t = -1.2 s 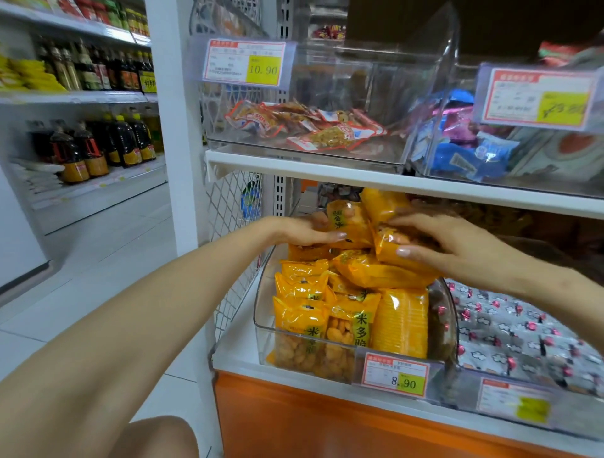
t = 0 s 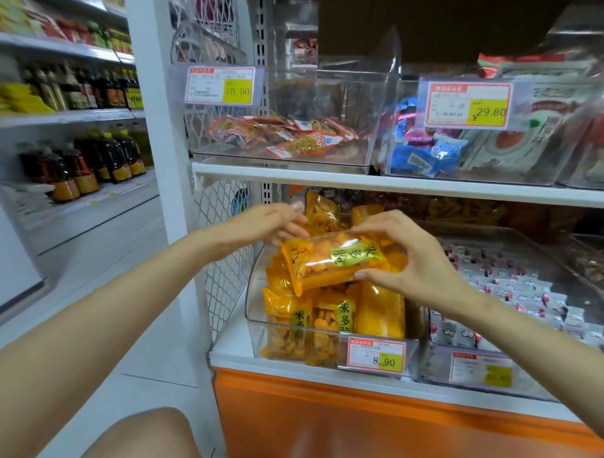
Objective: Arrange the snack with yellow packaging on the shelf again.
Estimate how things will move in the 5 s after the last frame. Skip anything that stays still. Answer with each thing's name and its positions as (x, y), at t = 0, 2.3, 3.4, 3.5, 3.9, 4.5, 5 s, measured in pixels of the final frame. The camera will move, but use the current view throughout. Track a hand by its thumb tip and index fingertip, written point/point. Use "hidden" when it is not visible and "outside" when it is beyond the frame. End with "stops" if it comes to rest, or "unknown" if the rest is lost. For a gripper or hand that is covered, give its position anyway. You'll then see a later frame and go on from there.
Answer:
yellow rice cracker packet: (332, 260) (251, 255) (261, 229) (256, 234) (318, 246) (357, 329) (357, 337)
yellow rice cracker packet: (323, 213) (303, 233) (300, 249) (295, 249) (298, 249) (304, 248) (304, 248)
left hand: (310, 211)/(310, 225) (244, 244)/(237, 251) (259, 223)/(238, 225) (255, 227)/(234, 227) (308, 268)/(295, 240) (296, 325)/(291, 285) (295, 312)/(291, 268)
right hand: (355, 271)/(351, 228) (291, 229)/(300, 217) (291, 241)/(287, 230) (296, 256)/(286, 239) (303, 266)/(307, 248) (364, 348)/(373, 322) (361, 357)/(380, 323)

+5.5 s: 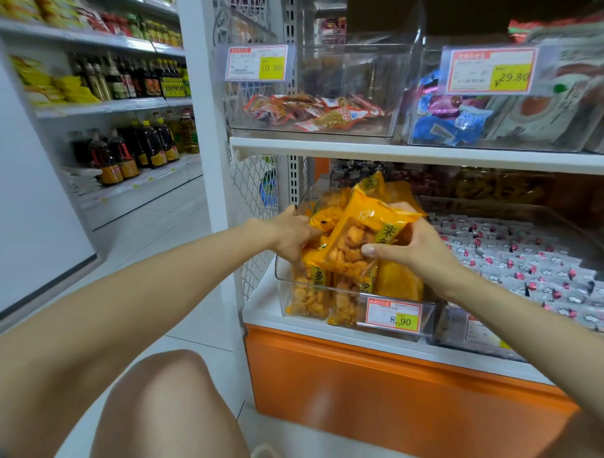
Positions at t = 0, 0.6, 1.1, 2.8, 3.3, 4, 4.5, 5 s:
yellow rice cracker packet: (363, 236) (320, 249) (314, 255) (311, 260) stops
yellow rice cracker packet: (327, 213) (327, 213) (327, 213) hidden hidden (339, 192) stops
left hand: (311, 275)/(317, 245) (312, 243)/(306, 236) (313, 215)/(314, 215) (305, 219)/(307, 204) (311, 219)/(318, 207) (308, 221)/(313, 216) (319, 216)/(320, 207) (318, 231)/(315, 222)
right hand: (361, 249)/(371, 216) (323, 255)/(337, 227) (315, 257)/(320, 234) unknown

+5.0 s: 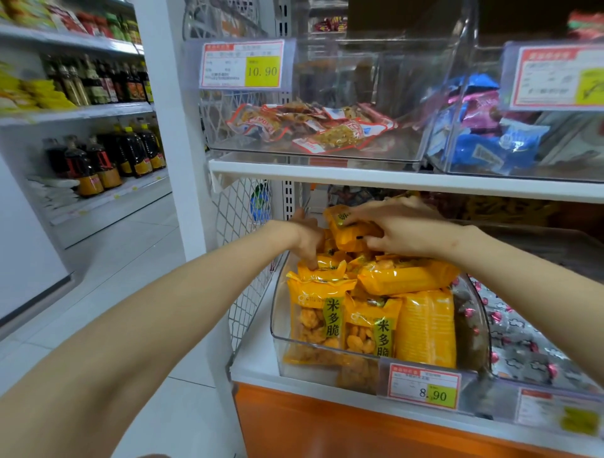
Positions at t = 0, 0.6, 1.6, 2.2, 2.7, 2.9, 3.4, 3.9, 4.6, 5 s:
yellow rice cracker packet: (319, 314) (319, 314) (319, 314) (319, 314) (319, 314) (319, 314) (320, 324) (313, 338) (316, 341) (313, 345)
yellow rice cracker packet: (350, 229) (351, 230) (352, 231) (350, 233) (351, 235) (351, 235) (350, 236) (351, 239) (351, 239) (345, 242)
left hand: (320, 263)/(315, 250) (320, 263)/(317, 244) (316, 275)/(311, 256) (306, 284)/(312, 284) (310, 281)/(309, 271) (329, 270)/(328, 261) (325, 307)/(333, 284) (315, 324)/(320, 301) (315, 335)/(327, 314) (309, 334)/(322, 314)
right hand: (360, 237)/(336, 213) (360, 238)/(338, 217) (361, 238)/(339, 217) (359, 242)/(336, 223) (359, 242)/(335, 223) (359, 243)/(334, 223) (361, 244)/(335, 224) (359, 245)/(334, 227) (353, 250)/(334, 227) (344, 243)/(328, 220)

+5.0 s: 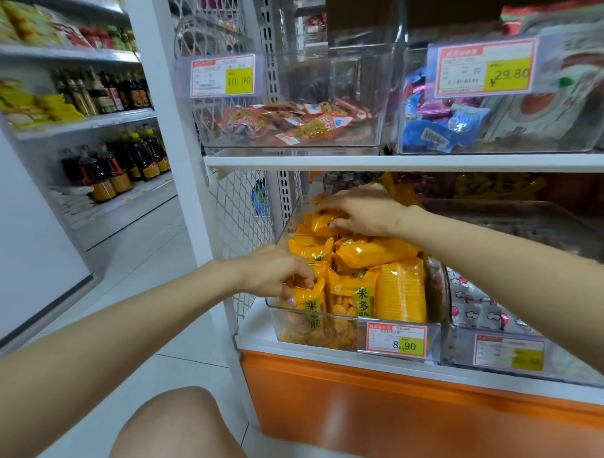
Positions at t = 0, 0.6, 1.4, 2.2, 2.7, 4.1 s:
yellow rice cracker packet: (327, 221) (331, 219) (310, 209) (310, 209) (310, 209) (298, 208)
yellow rice cracker packet: hidden (369, 218) (354, 223) (352, 223) (292, 252) (297, 263)
yellow rice cracker packet: (376, 251) (376, 251) (376, 251) (376, 251) (370, 251) (364, 254)
left hand: (299, 301)/(311, 285) (332, 234)/(339, 203) (358, 238)/(351, 206) (338, 229)/(333, 225) (260, 262)/(260, 265) (290, 208)/(268, 208)
right hand: (328, 224)/(315, 205) (357, 231)/(355, 205) (363, 209)/(361, 205) (372, 230)/(366, 211) (370, 257)/(364, 230) (295, 217)/(310, 186)

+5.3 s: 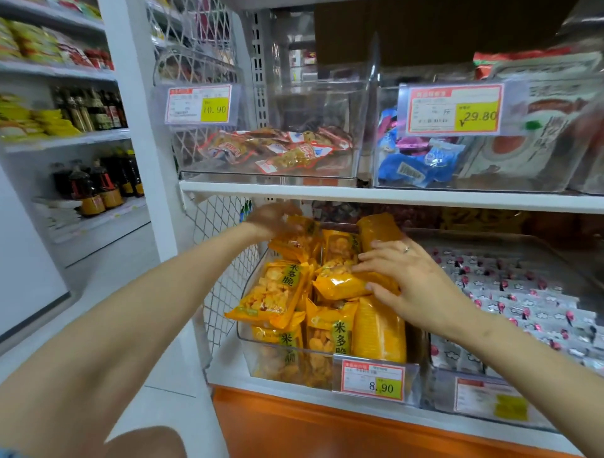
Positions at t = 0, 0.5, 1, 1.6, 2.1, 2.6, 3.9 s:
yellow rice cracker packet: (272, 293) (272, 293) (281, 286) (287, 294) stops
yellow rice cracker packet: (347, 281) (357, 281) (346, 281) (356, 277) (361, 269) (280, 238) (294, 234)
yellow rice cracker packet: (380, 230) (380, 230) (380, 230) (380, 230) (380, 230) (381, 242) (396, 240)
left hand: (305, 227)/(302, 212) (307, 241)/(302, 217) (280, 318)/(296, 256) (353, 293)/(336, 248) (348, 277)/(332, 234) (278, 247)/(247, 224) (307, 254)/(269, 226)
right hand: (364, 283)/(350, 271) (371, 286)/(362, 246) (349, 291)/(351, 257) (362, 288)/(362, 261) (405, 252)/(403, 237) (370, 262)/(376, 228) (415, 234)/(420, 234)

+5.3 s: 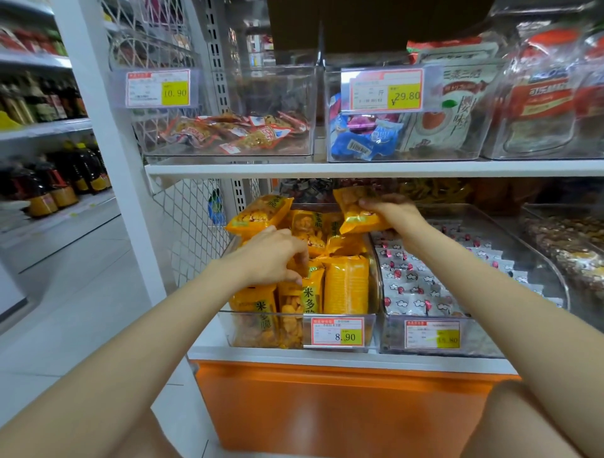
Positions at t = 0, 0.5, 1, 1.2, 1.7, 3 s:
yellow rice cracker packet: (361, 210) (385, 230) (395, 233) (395, 232) (402, 235) (395, 235)
yellow rice cracker packet: (345, 285) (345, 285) (345, 285) (345, 285) (349, 275) (335, 212)
left hand: (311, 281)/(311, 260) (304, 311)/(306, 273) (308, 306)/(304, 269) (312, 301)/(305, 259) (355, 279)/(349, 242) (333, 228)/(329, 195)
right hand: (358, 202)/(373, 197) (385, 221)/(395, 217) (398, 224)/(409, 214) (397, 225)/(407, 215) (403, 226)/(411, 216) (397, 224)/(405, 219)

